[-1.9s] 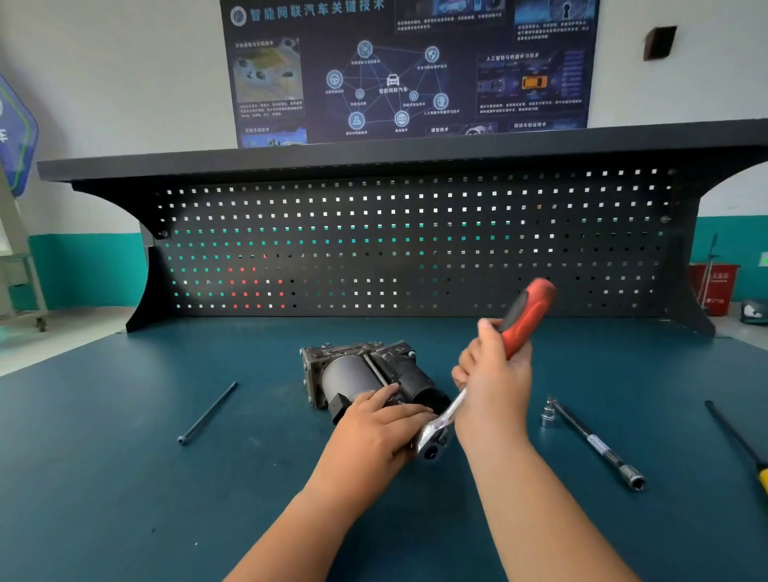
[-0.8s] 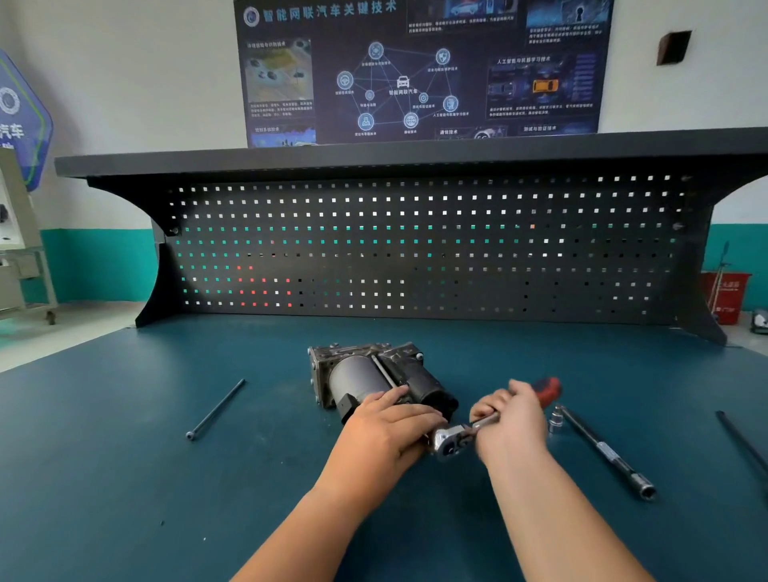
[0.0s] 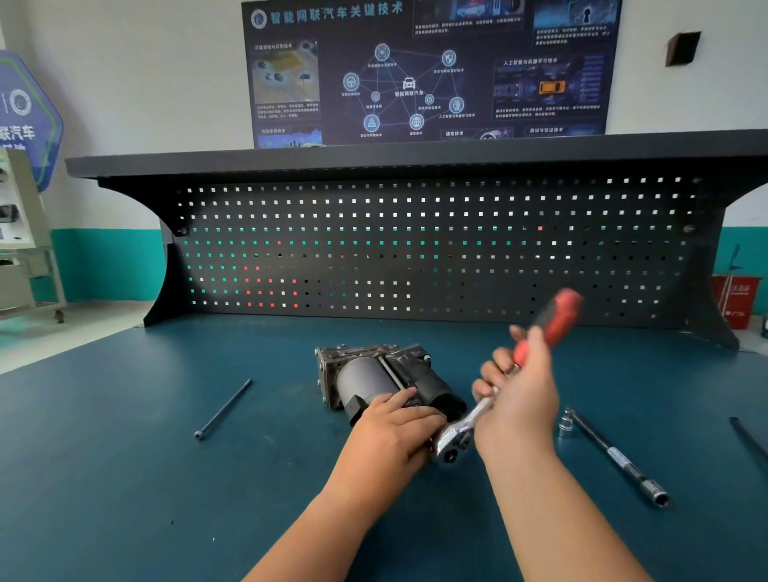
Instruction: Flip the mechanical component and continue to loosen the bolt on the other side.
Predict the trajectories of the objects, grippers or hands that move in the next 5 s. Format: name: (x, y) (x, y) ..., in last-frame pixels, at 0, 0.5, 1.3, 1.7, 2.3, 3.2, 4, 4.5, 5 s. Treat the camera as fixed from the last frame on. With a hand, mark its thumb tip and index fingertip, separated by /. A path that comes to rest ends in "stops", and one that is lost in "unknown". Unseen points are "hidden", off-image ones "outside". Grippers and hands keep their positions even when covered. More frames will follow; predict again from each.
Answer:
ratchet wrench with red and black handle: (522, 356) (512, 347) (523, 402) (421, 356) (523, 403) (523, 398) (528, 386) (531, 377) (522, 353)
left hand: (420, 445)/(441, 424) (417, 448)/(446, 417) (426, 444)/(446, 424) (427, 445)/(436, 418) (424, 446)/(444, 424) (428, 446)/(448, 426) (425, 444)/(445, 425) (420, 423)/(425, 464) (448, 415)/(421, 451)
right hand: (527, 332)/(514, 335) (516, 316)/(498, 326) (549, 374)/(526, 382) (400, 352)/(400, 356) (548, 378)/(527, 383) (547, 372)/(524, 376) (545, 360)/(524, 363) (544, 356)/(522, 358) (533, 329)/(510, 332)

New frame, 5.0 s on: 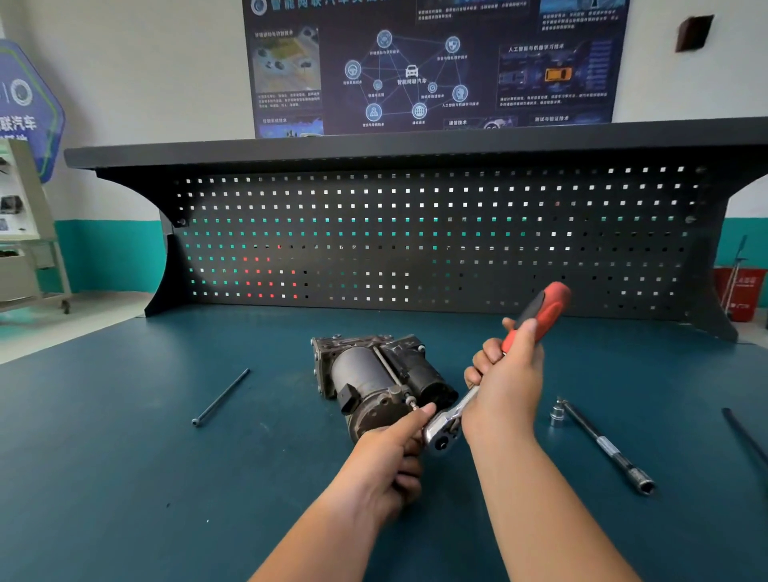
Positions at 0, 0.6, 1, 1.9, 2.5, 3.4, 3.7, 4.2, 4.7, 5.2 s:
ratchet wrench with red and black handle: (512, 343) (487, 319) (515, 394) (521, 361) (450, 318) (466, 323) (520, 386) (392, 350) (521, 371) (431, 333)
left hand: (438, 404)/(410, 438) (434, 409)/(415, 433) (430, 405)/(414, 429) (429, 410)/(414, 442) (430, 411)/(415, 433) (430, 410)/(416, 441) (432, 407)/(416, 438) (423, 442)/(412, 437) (431, 406)/(411, 436) (432, 431)/(420, 445)
right hand: (524, 319)/(500, 322) (474, 299)/(456, 301) (542, 363)/(516, 367) (540, 340)/(515, 343) (444, 307)/(428, 308) (468, 300)/(450, 299) (540, 359)/(517, 359) (370, 345)/(372, 346) (541, 348)/(515, 349) (423, 318)/(413, 323)

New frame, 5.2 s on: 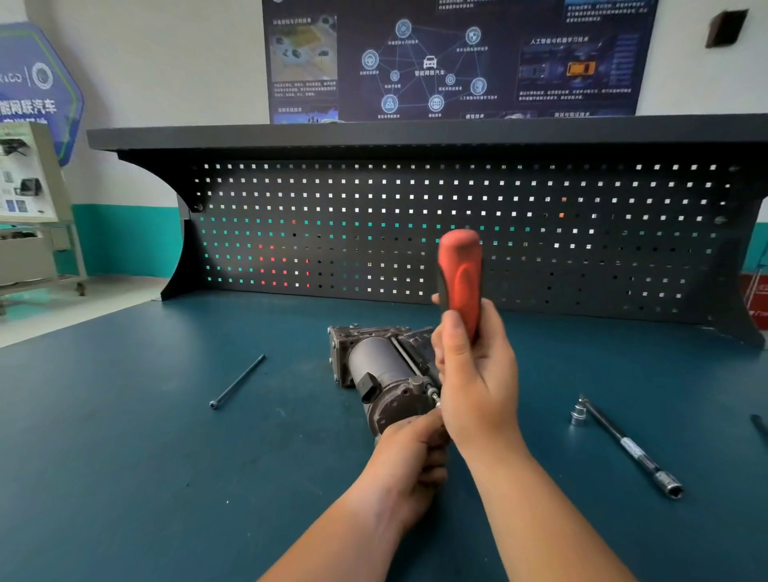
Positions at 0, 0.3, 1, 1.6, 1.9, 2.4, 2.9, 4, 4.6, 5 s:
ratchet wrench with red and black handle: (463, 322) (543, 380) (517, 323) (523, 326) (473, 318) (542, 338) (530, 329) (543, 375) (448, 333) (544, 372)
left hand: (453, 424)/(443, 436) (452, 397)/(441, 429) (450, 401)/(440, 431) (460, 402)/(434, 426) (451, 409)/(435, 426) (456, 401)/(436, 433) (451, 400)/(431, 430) (454, 399)/(440, 432) (445, 434)/(438, 432) (454, 398)/(437, 428)
right hand: (457, 306)/(444, 311) (570, 354)/(542, 356) (532, 300)/(509, 306) (530, 299)/(510, 303) (462, 304)/(450, 301) (558, 316)/(531, 317) (549, 309)/(524, 309) (570, 352)/(542, 347) (437, 320)/(427, 310) (570, 351)/(541, 346)

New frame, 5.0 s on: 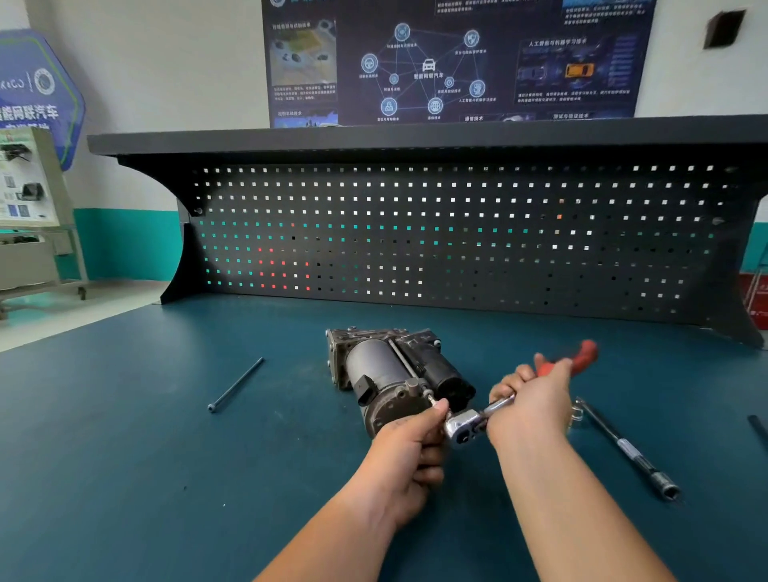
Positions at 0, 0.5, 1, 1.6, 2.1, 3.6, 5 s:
ratchet wrench with red and black handle: (540, 374) (467, 324) (542, 349) (542, 361) (462, 328) (543, 362) (420, 344)
left hand: (450, 401)/(433, 431) (447, 416)/(429, 429) (451, 401)/(431, 434) (447, 399)/(439, 435) (450, 427)/(432, 436) (449, 401)/(432, 437) (448, 429)/(445, 436)
right hand: (565, 353)/(536, 348) (461, 308)/(448, 301) (560, 327)/(534, 325) (565, 342)/(537, 343) (444, 319)/(434, 311) (564, 341)/(539, 340) (401, 343)/(397, 325)

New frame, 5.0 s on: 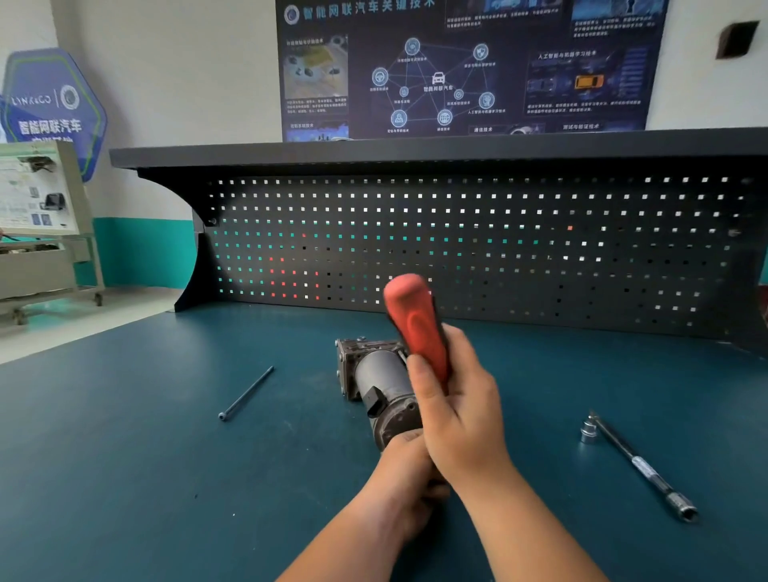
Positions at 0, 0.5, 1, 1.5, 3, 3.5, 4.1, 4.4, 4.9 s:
ratchet wrench with red and black handle: (431, 358) (550, 393) (453, 351) (549, 391) (395, 382) (549, 376) (398, 374) (550, 363) (437, 356)
left hand: (457, 443)/(455, 450) (457, 415)/(443, 450) (453, 446)/(446, 447) (461, 416)/(442, 447) (452, 412)/(454, 411) (458, 413)/(443, 456) (464, 432)/(455, 424) (453, 417)/(431, 445) (458, 427)/(446, 432)
right hand: (412, 357)/(408, 339) (574, 370)/(547, 369) (438, 344)/(431, 343) (571, 365)/(544, 369) (363, 384)/(364, 361) (567, 349)/(542, 353) (379, 375)/(376, 358) (566, 343)/(543, 346) (400, 360)/(401, 349)

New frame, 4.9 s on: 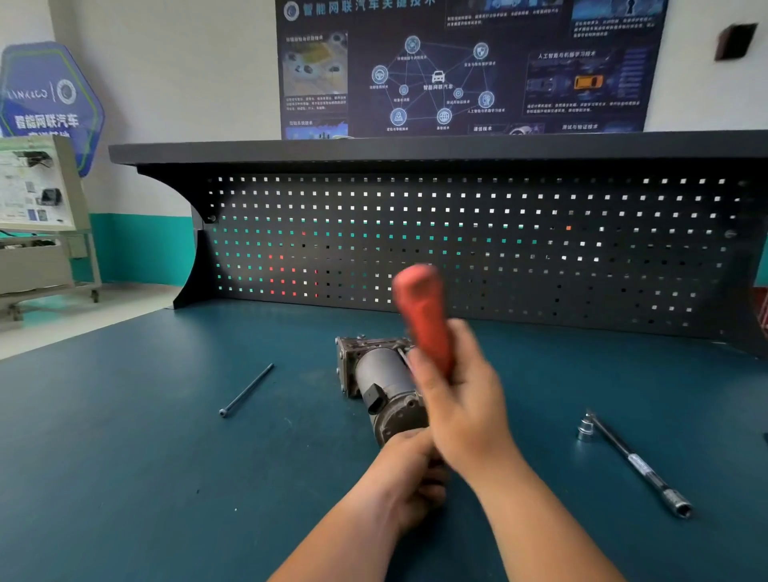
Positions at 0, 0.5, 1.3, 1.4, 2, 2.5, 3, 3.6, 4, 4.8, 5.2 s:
ratchet wrench with red and black handle: (439, 353) (537, 343) (439, 351) (512, 338) (460, 344) (550, 368) (470, 337) (552, 380) (474, 341) (542, 346) (424, 363)
left hand: (458, 424)/(446, 429) (455, 416)/(437, 443) (459, 438)/(453, 440) (458, 429)/(442, 446) (462, 437)/(446, 443) (455, 411)/(441, 441) (454, 432)/(437, 441) (456, 415)/(443, 446) (455, 434)/(442, 446) (457, 417)/(443, 449) (466, 436)/(458, 437)
right hand: (402, 356)/(403, 346) (547, 323)/(525, 327) (428, 342)/(426, 336) (508, 313)/(493, 319) (427, 340)/(426, 332) (567, 347)/(542, 350) (432, 327)/(435, 329) (569, 358)/(543, 361) (429, 329)/(438, 332) (514, 316)/(518, 324) (406, 354)/(412, 355)

